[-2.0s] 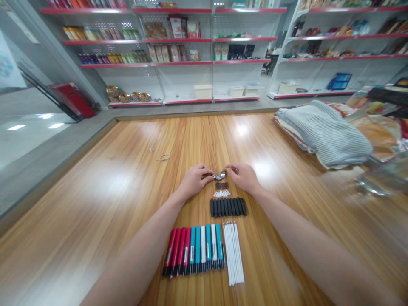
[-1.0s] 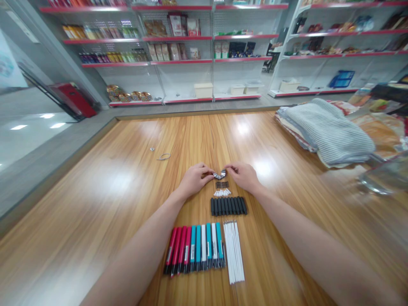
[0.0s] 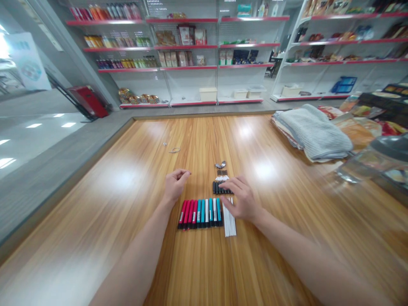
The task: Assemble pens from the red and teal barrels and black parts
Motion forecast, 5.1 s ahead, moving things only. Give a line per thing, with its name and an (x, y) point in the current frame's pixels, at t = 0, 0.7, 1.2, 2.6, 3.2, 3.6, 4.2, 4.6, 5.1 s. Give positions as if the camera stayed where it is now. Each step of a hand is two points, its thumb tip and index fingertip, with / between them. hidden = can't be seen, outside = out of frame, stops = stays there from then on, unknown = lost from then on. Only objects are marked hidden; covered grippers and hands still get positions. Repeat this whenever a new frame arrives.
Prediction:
teal pen barrel: (219, 212) (219, 212) (219, 212) (221, 198) (186, 176) (189, 174) (194, 176) (192, 178) (192, 179)
right hand: (225, 199)/(222, 188) (224, 230)/(221, 190) (222, 232)/(215, 193) (221, 217)/(228, 187) (227, 198)/(225, 197) (232, 169)/(233, 170) (228, 178)/(228, 177) stops

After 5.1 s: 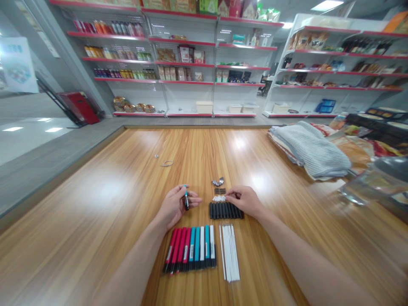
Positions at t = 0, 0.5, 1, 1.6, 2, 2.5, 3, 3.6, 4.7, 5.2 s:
teal pen barrel: (186, 198) (186, 198) (183, 195) (192, 199) (196, 204) (200, 216) (200, 202) (178, 200) (176, 204) (180, 204)
small white plastic pen insert: (225, 198) (226, 197) (228, 195) (231, 190) (209, 203) (212, 213) (213, 199) (183, 187) (185, 192) (189, 192)
white ink refill: (222, 252) (222, 252) (222, 252) (222, 252) (222, 252) (222, 252) (222, 252) (222, 252) (224, 251) (224, 240)
bunch of white ink refills: (230, 252) (230, 252) (230, 252) (230, 252) (230, 252) (230, 252) (230, 252) (230, 252) (230, 252) (240, 256)
left hand: (188, 189)/(189, 187) (187, 187)/(184, 187) (187, 187)/(189, 184) (201, 199)/(204, 194) (205, 206)/(210, 201) (212, 217)/(215, 213) (209, 200)/(209, 204) (183, 190)/(186, 193) (184, 193)/(186, 194) (188, 194)/(190, 195)
right hand: (228, 197)/(227, 197) (228, 195)/(229, 197) (233, 195)/(234, 197) (234, 191)/(233, 193) (216, 205)/(212, 205) (218, 214)/(214, 214) (222, 210)/(217, 205) (223, 224)/(227, 227) (224, 232)/(226, 236) (221, 230)/(224, 234)

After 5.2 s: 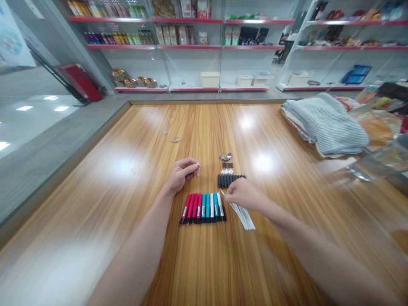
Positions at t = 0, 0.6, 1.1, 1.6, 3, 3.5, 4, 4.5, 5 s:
teal pen barrel: (191, 174) (196, 175) (196, 176) (197, 176) (198, 177) (198, 172) (186, 162) (190, 165) (195, 168)
small white plastic pen insert: (198, 164) (207, 172) hidden hidden hidden hidden hidden hidden hidden
white ink refill: (230, 203) (232, 174) (225, 175) (224, 175) (216, 177) (210, 167) (193, 153) (198, 159) (204, 163)
left hand: (197, 166)/(199, 167) (207, 173)/(208, 175) (208, 176)/(208, 179) (208, 176)/(209, 179) (212, 179)/(212, 182) (209, 169)/(210, 173) (193, 158)/(193, 157) (197, 161)/(198, 165) (202, 165)/(202, 168)
right hand: (228, 196)/(230, 200) (237, 175)/(239, 175) (234, 179)/(233, 176) (233, 180)/(231, 177) (225, 179)/(223, 178) (237, 165)/(235, 164) (233, 162)/(232, 160) (233, 165)/(231, 162) (237, 164)/(233, 161)

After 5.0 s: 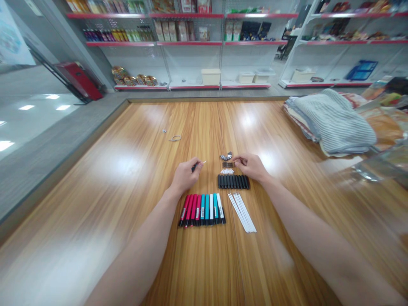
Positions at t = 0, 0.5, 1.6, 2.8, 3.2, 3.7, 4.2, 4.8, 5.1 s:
teal pen barrel: (194, 167) (195, 167) (202, 174) (199, 171) stops
white ink refill: (203, 162) (204, 163) (212, 171) (210, 167) stops
small metal pen spring: (233, 163) (235, 163) (218, 170) (231, 157) (232, 157) (234, 157) hidden hidden hidden
left hand: (202, 165)/(202, 168) (203, 165)/(203, 168) (211, 173)/(212, 175) (209, 171)/(210, 173) stops
right hand: (238, 163)/(233, 161) (240, 164)/(238, 163) (222, 171)/(219, 171) (235, 160)/(231, 157) (237, 161)/(232, 159) (239, 158)/(235, 155) (232, 162)/(229, 153) (232, 160)/(232, 150) (235, 153)/(231, 146)

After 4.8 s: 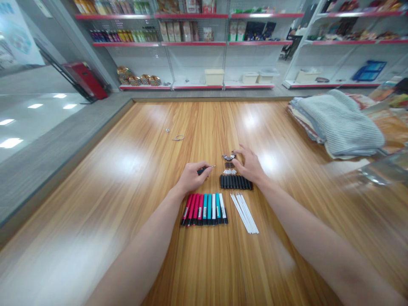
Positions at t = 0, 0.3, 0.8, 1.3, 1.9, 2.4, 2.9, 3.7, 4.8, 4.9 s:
small metal pen spring: hidden hidden (229, 147) (226, 145) (245, 157) (243, 159) (219, 170) (216, 169) stops
right hand: (235, 160)/(235, 151) (237, 153)/(234, 146) (236, 152)/(231, 147) (234, 147)/(225, 147) (250, 159)/(244, 157) (245, 156)/(246, 157) (222, 172)/(220, 170) (222, 172)/(216, 170) (241, 157)/(239, 155) (248, 153)/(244, 153)

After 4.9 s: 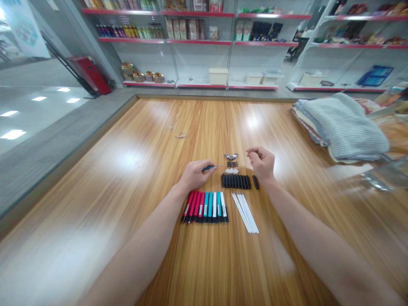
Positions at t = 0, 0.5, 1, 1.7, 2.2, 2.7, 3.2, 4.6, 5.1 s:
black pen grip section: (256, 182) (256, 183) (245, 168) (227, 165) (225, 165) (221, 166) stops
right hand: (251, 153)/(247, 153) (254, 179)/(269, 177) (246, 162)/(250, 165) (232, 165)/(234, 168) (232, 165)/(234, 168) (229, 168)/(229, 164) (226, 169)/(226, 165) stops

